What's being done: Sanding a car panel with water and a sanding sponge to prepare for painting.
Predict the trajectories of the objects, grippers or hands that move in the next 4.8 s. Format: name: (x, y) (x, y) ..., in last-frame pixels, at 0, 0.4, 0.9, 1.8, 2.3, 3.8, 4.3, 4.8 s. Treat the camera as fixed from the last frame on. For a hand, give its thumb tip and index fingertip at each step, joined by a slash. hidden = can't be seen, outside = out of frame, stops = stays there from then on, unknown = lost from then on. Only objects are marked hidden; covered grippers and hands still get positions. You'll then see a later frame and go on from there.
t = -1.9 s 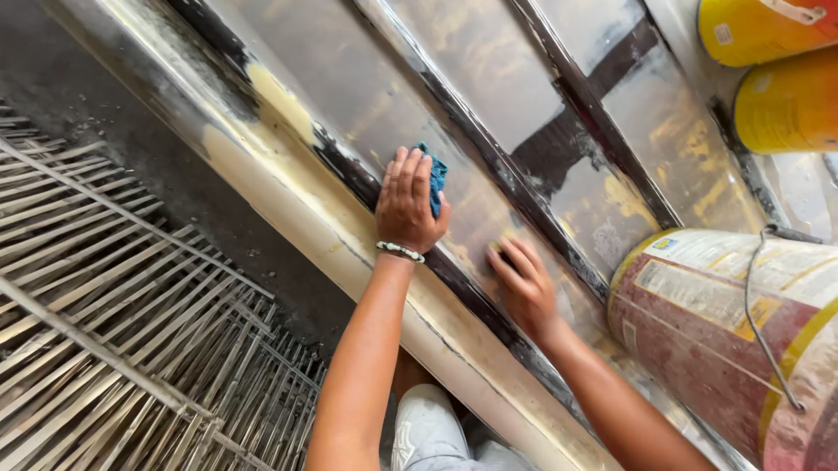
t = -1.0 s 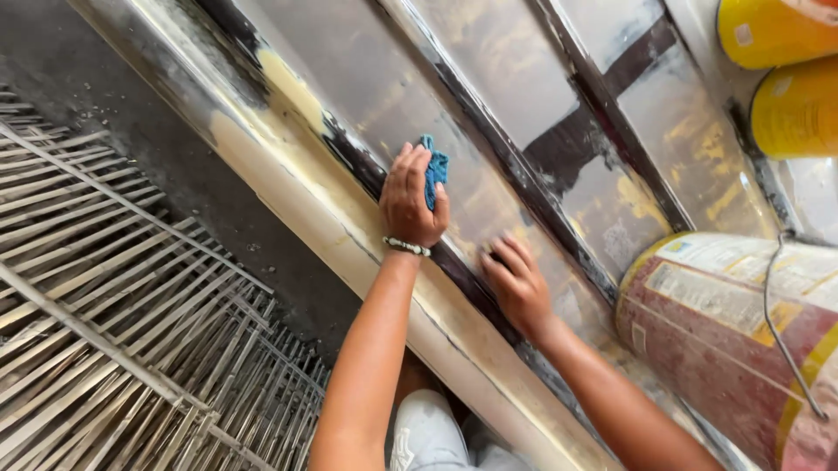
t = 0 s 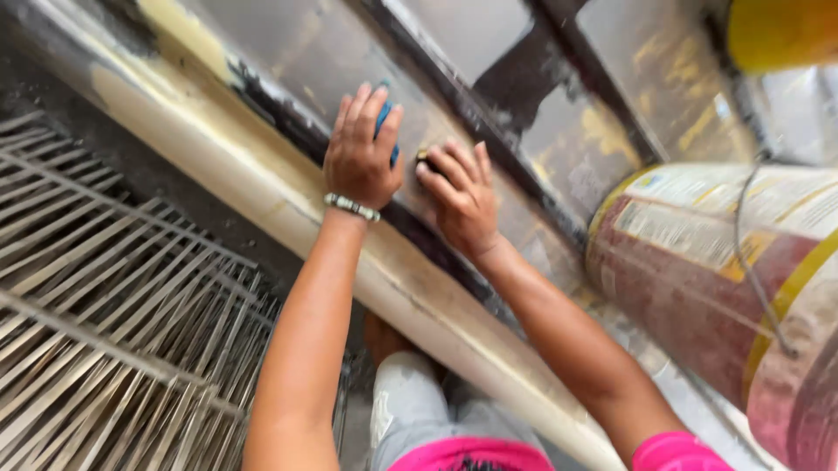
black and yellow sanding sponge: (427, 161) (442, 188) (462, 188) (526, 215) (543, 246) (549, 227) (523, 189) (493, 163)
left hand: (392, 142)/(397, 107) (393, 138)/(397, 109) (388, 138)/(388, 105) (390, 144)/(389, 111) (388, 141)/(387, 110) (389, 137)/(388, 107) (390, 137)/(389, 106) (405, 155)/(405, 120)
right hand: (428, 194)/(421, 173) (441, 219)/(439, 199) (457, 212)/(456, 193) (522, 232)/(517, 214) (541, 252)/(535, 237) (545, 227)/(546, 225) (518, 200)/(517, 193) (495, 180)/(492, 174)

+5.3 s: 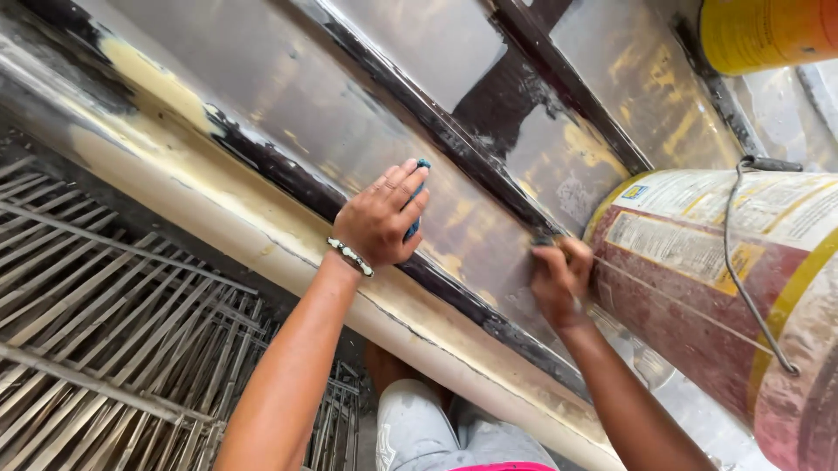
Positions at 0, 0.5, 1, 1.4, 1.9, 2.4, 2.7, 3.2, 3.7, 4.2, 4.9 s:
blue cloth rag: (414, 199) (415, 194) (410, 192) (404, 187) (394, 189) (383, 185) (381, 179) (371, 171) (360, 163) (359, 167) (357, 158)
black and yellow sanding sponge: (542, 243) (546, 262) (509, 289) (480, 269) (459, 255) (409, 213) (452, 254) (416, 224) (405, 204) (393, 182) (397, 175)
left hand: (417, 226)/(425, 192) (419, 214)/(423, 183) (415, 215)/(419, 181) (411, 205)/(411, 168) (403, 200)/(401, 169) (390, 193)/(385, 163) (387, 191)/(381, 163) (381, 180)/(370, 151) (367, 167)/(350, 139) (368, 172)/(356, 148) (369, 167)/(352, 140)
right hand: (535, 255)/(532, 249) (537, 261)/(538, 260) (496, 286)/(498, 283) (482, 286)/(480, 273) (454, 273)/(449, 265) (410, 234)/(402, 221) (438, 268)/(437, 262) (415, 239)/(412, 232) (374, 182)/(373, 171) (392, 207)/(390, 197) (392, 192)/(391, 186)

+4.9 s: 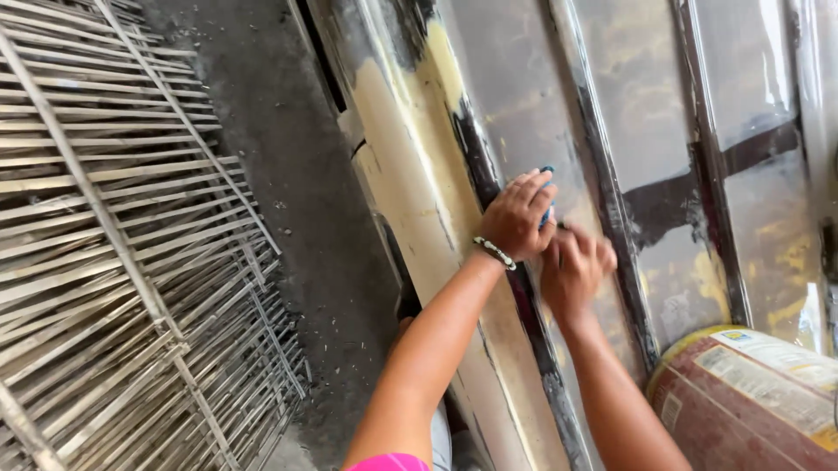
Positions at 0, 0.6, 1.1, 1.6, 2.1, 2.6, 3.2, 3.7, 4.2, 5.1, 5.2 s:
blue cloth rag: (546, 200) (548, 213) (547, 215) (547, 215) (515, 155) (489, 82) (487, 64) (484, 60) (491, 62) (493, 78) (499, 82)
black and yellow sanding sponge: (563, 230) (578, 228) (608, 277) (575, 290) (570, 287) (525, 194) (505, 86) (508, 120) (519, 157) (581, 306) (601, 346)
left hand: (549, 212)/(553, 186) (553, 222)/(554, 192) (553, 227)/(558, 194) (550, 221)/(556, 193) (524, 171)/(535, 141) (498, 75)/(488, 68) (493, 55)/(487, 51) (490, 47)/(485, 45) (496, 50)/(490, 49) (515, 74)/(498, 22) (517, 75)/(495, 23)
right hand: (550, 241)/(552, 236) (571, 248)/(573, 232) (593, 292)/(599, 279) (564, 293)/(568, 281) (549, 299)/(559, 285) (504, 190)/(511, 182) (487, 103)/(492, 92) (488, 130)/(497, 130) (500, 157)/(502, 150) (566, 320)/(571, 303) (586, 361)/(592, 343)

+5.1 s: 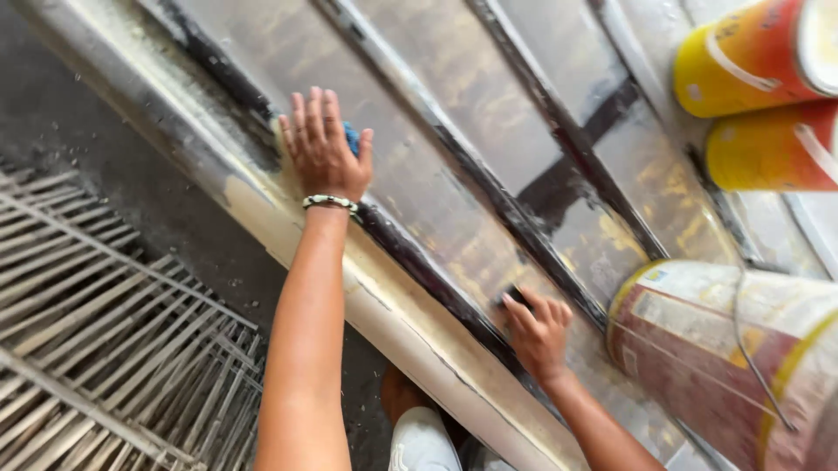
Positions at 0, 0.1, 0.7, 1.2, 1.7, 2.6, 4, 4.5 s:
blue cloth rag: (348, 140) (357, 141) (584, 357) (641, 316) outside outside (416, 135) (478, 265)
black and yellow sanding sponge: (516, 297) (546, 323) (590, 344) (722, 369) outside hidden (503, 161) (522, 266)
left hand: (367, 128)/(327, 91) (369, 128)/(324, 92) (599, 328)/(603, 323) (654, 266)/(627, 269) outside outside (421, 148)/(422, 113) (486, 272)/(460, 233)
right hand: (509, 313)/(506, 299) (539, 340)/(537, 325) (601, 344)/(602, 328) (519, 254)/(515, 235) outside outside (490, 164)/(499, 151) (519, 270)/(528, 257)

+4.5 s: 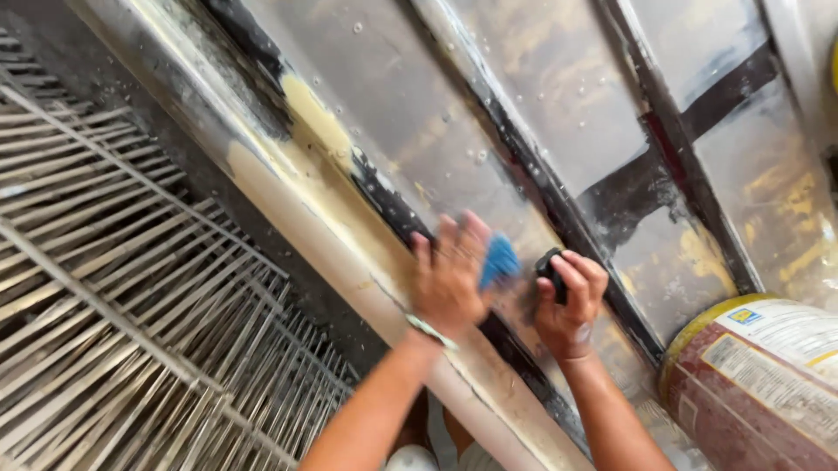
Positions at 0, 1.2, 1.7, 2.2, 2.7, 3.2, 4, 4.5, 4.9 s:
blue cloth rag: (496, 262) (461, 198) (440, 57) (553, 129) stops
black and yellow sanding sponge: (553, 272) (556, 267) (540, 264) (472, 224) (423, 180) (461, 229) (427, 176) (403, 141) (414, 168)
left hand: (505, 273)/(479, 219) (490, 216)/(492, 202) (440, 58)/(413, 7) (415, 89)/(371, 29) (400, 85)/(379, 36) (387, 94)/(382, 50) (376, 94)/(372, 54) stops
right hand: (548, 277)/(562, 262) (542, 270)/(559, 254) (522, 264)/(538, 251) (462, 239)/(474, 212) (427, 187)/(428, 148) (453, 222)/(452, 189) (421, 178)/(417, 148) (407, 164)/(400, 131) (410, 174)/(406, 142)

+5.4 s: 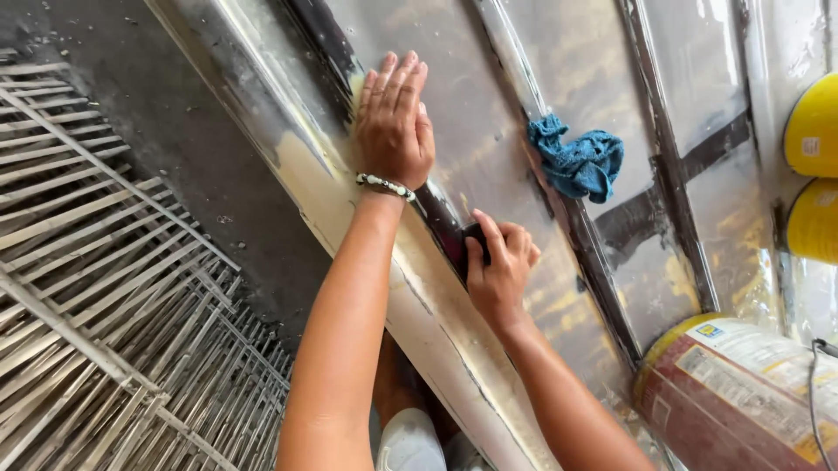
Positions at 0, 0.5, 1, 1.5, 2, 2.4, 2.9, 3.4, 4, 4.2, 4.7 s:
black and yellow sanding sponge: (478, 242) (482, 247) (498, 285) (509, 307) (532, 326) (568, 359) (570, 360) (573, 364) (587, 211) (598, 266) (597, 239)
left hand: (420, 103)/(423, 60) (416, 102)/(421, 62) (422, 100)/(417, 56) (467, 197)/(428, 142) (466, 200)/(435, 141) (535, 262)/(515, 207) (573, 299)/(560, 245) (591, 290)/(592, 236) (563, 147)/(568, 99) (565, 142)/(551, 78) (535, 100)/(535, 52)
right hand: (468, 234)/(474, 204) (470, 241)/(478, 211) (488, 282)/(499, 256) (502, 311)/(515, 283) (521, 328)/(545, 310) (558, 366)/(579, 347) (561, 365)/(583, 348) (562, 368)/(581, 362) (574, 223)/(589, 214) (585, 282)/(597, 271) (577, 240)/(584, 228)

